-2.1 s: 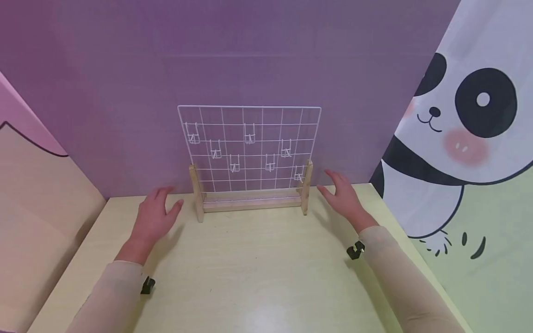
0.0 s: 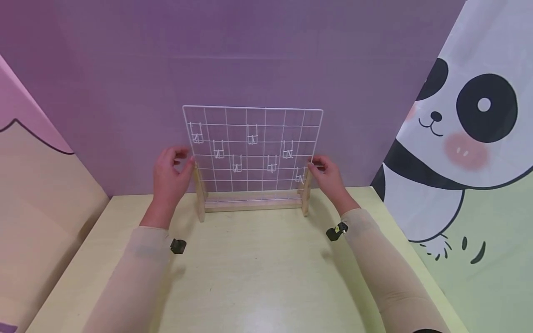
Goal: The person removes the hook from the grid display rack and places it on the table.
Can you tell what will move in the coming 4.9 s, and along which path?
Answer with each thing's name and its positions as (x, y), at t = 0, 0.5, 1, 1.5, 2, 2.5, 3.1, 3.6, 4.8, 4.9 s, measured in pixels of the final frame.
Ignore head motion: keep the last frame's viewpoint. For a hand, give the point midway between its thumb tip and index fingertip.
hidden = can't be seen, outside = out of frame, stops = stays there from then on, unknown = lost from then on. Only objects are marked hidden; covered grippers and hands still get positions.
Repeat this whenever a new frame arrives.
white wire hook: (197, 135) (197, 135) (197, 135) (197, 134) (195, 132) (193, 135) (190, 161) (205, 181) (214, 205) (214, 206)
left hand: (186, 155) (188, 147) (190, 142) (190, 140) (188, 134) (182, 136) (181, 164) (195, 186) (205, 210) (205, 212)

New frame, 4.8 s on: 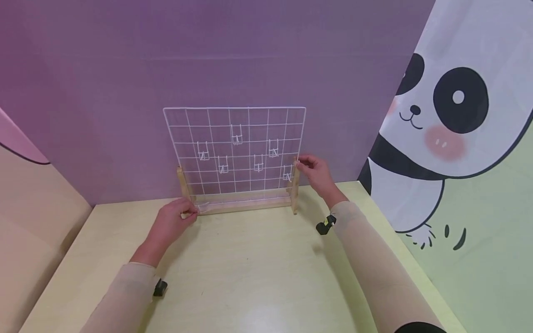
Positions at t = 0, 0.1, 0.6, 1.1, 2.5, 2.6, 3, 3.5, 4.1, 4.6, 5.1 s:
left hand: (192, 213) (193, 215) (195, 219) (195, 220) (198, 226) (198, 226) (198, 226) (197, 222) (197, 213) (197, 200) (195, 182)

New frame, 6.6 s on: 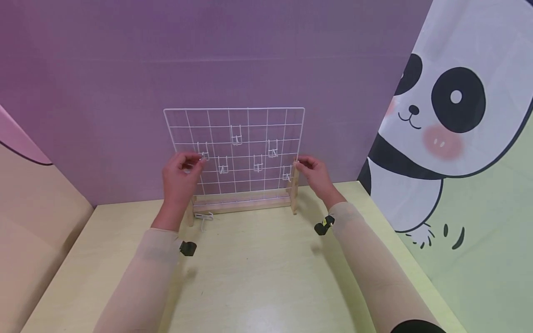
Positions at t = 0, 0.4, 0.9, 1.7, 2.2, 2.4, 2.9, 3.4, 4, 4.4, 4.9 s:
white wire hook: (203, 153) (202, 151) (200, 148) (197, 153) (196, 162) (196, 166) (196, 174) (200, 183) (210, 187) (215, 194) (221, 198)
left hand: (197, 159) (196, 158) (194, 154) (189, 159) (188, 169) (189, 172) (188, 179) (192, 186) (199, 192) (206, 196) (211, 201)

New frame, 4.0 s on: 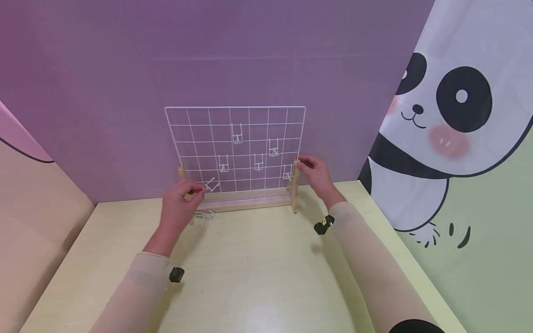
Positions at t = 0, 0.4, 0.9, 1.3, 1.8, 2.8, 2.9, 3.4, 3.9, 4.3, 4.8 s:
white wire hook: (211, 186) (215, 192) (221, 197) (224, 198) (226, 203) (227, 209) stops
left hand: (200, 191) (206, 195) (211, 199) (213, 200) (215, 206) (216, 212) (216, 213) (216, 215) (217, 217) stops

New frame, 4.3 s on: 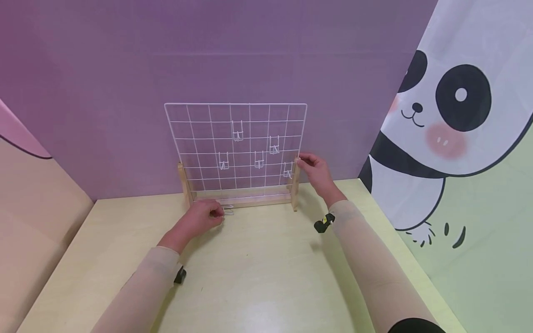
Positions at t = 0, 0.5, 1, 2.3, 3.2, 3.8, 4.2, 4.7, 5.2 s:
left hand: (217, 217) (217, 219) (216, 220) (216, 209) (215, 178) (218, 170) stops

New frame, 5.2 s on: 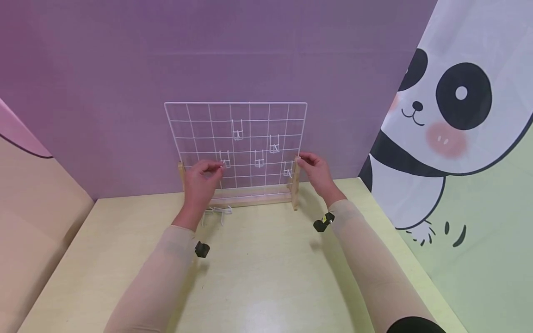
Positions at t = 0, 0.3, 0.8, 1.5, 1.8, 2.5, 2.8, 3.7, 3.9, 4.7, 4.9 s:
white wire hook: (225, 161) (224, 156) (223, 158) (227, 164) (229, 166) (233, 173) (235, 174) (239, 180) (240, 181) (242, 194) (242, 195)
left hand: (218, 167) (215, 162) (214, 165) (216, 171) (218, 173) (222, 179) (223, 180) (226, 183) (228, 184) (230, 195) (230, 197)

